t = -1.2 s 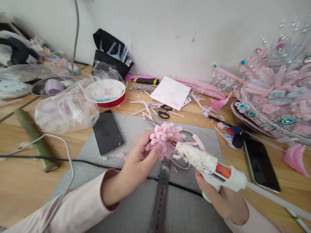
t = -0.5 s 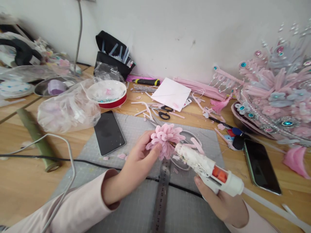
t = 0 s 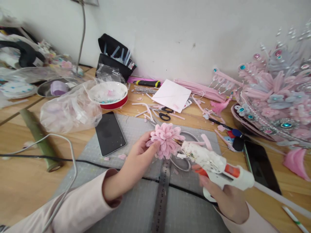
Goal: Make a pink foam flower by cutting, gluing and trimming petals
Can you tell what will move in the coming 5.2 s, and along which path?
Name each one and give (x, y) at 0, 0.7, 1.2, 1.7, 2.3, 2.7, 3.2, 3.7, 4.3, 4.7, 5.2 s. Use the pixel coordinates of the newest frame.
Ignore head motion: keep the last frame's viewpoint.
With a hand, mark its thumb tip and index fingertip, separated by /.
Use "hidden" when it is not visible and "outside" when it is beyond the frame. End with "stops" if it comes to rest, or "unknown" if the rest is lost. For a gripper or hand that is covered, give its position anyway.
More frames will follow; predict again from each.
pink looped-petal flower: (166, 140) (139, 115) (141, 120) (144, 122) (163, 142) (165, 146) stops
white hot glue gun: (215, 167) (205, 145) (187, 127) stops
small pink petal: (128, 160) (128, 160) hidden hidden (176, 140) (173, 141) (172, 143) (171, 143) (169, 142) stops
left hand: (162, 141)/(165, 137) (133, 119)/(129, 122) (137, 124)/(138, 118) (137, 120)/(141, 112) (156, 136)/(160, 131) (160, 141)/(163, 135) (161, 143)/(165, 138) (161, 144)/(163, 141) (162, 144)/(163, 140) stops
right hand: (201, 174)/(193, 169) (203, 145)/(212, 164) (142, 164)/(141, 165) (135, 166)/(131, 166) (179, 143)/(174, 142) (175, 142)/(172, 142) (174, 143)/(171, 142) (174, 144)/(170, 145) (175, 143)/(173, 149) (175, 142)/(175, 149) (174, 141)/(173, 142)

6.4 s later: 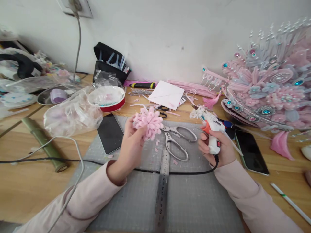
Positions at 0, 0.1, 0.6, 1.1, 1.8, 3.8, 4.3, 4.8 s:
pink looped-petal flower: (148, 122) (159, 133) (193, 184) (162, 132) (159, 130) (157, 135) (161, 134) (159, 129)
white hot glue gun: (212, 126) (215, 126) (217, 127) (226, 130) (199, 149) (194, 124) stops
small pink petal: (123, 153) (123, 153) (123, 153) (123, 153) (123, 153) (123, 153) (135, 151) (152, 148)
left hand: (149, 126)/(142, 116) (157, 135)/(151, 125) (186, 188)/(186, 169) (157, 136)/(156, 124) (157, 136)/(153, 125) (154, 138)/(155, 142) (158, 134)/(154, 128) (154, 139)/(155, 130)
right hand: (209, 131)/(204, 128) (212, 131)/(208, 129) (215, 132)/(210, 131) (212, 142)/(205, 140) (191, 158)/(187, 164) (125, 161)/(121, 170) (119, 156)/(113, 161) (154, 149)/(149, 151)

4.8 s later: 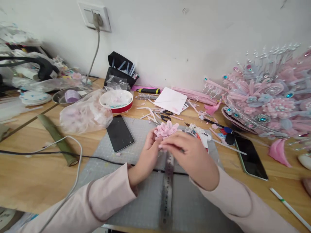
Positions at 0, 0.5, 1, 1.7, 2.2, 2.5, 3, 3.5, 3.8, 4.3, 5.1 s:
pink looped-petal flower: (166, 130) (172, 138) (174, 140) (173, 141) (171, 136) (170, 134) (171, 141) (173, 142) (172, 143) (172, 143) (172, 138)
small pink petal: (161, 146) (180, 140) (180, 143) (179, 143) (176, 138) hidden hidden hidden hidden hidden hidden
left hand: (161, 138)/(161, 131) (165, 142)/(165, 131) (169, 146)/(169, 135) (170, 150)/(170, 138) (166, 141)/(166, 133) (164, 137)/(163, 131) (172, 146)/(169, 136) (172, 143)/(172, 137) (172, 145)/(170, 139) (173, 145)/(171, 138) (165, 130)/(165, 131)
right hand: (164, 146)/(159, 147) (182, 141)/(182, 142) (184, 142)/(183, 144) (184, 144)/(181, 144) (182, 137)/(183, 138) (186, 136)/(187, 138) (178, 141)/(177, 141) (178, 141)/(177, 144) (178, 142)/(178, 145) (178, 141)/(179, 145) (186, 131)/(179, 130)

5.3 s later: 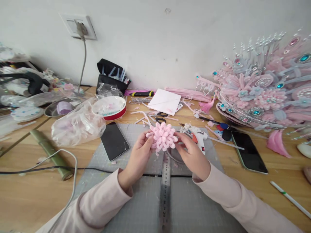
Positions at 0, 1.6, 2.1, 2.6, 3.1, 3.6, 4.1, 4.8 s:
pink looped-petal flower: (163, 137) (183, 161) (183, 162) (182, 168) (181, 167) (178, 173) (179, 172) (179, 176)
left hand: (156, 136)/(156, 132) (163, 149)/(167, 156) (165, 153)/(166, 160) (168, 154)/(168, 160) (167, 155)/(166, 161) (167, 153)/(165, 159) (169, 156)/(167, 164) (168, 155)/(165, 162)

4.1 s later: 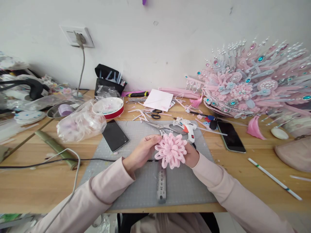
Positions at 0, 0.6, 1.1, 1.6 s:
right hand: (172, 155)/(168, 150) (176, 155)/(166, 149) (176, 155)/(167, 152) (178, 154)/(169, 156)

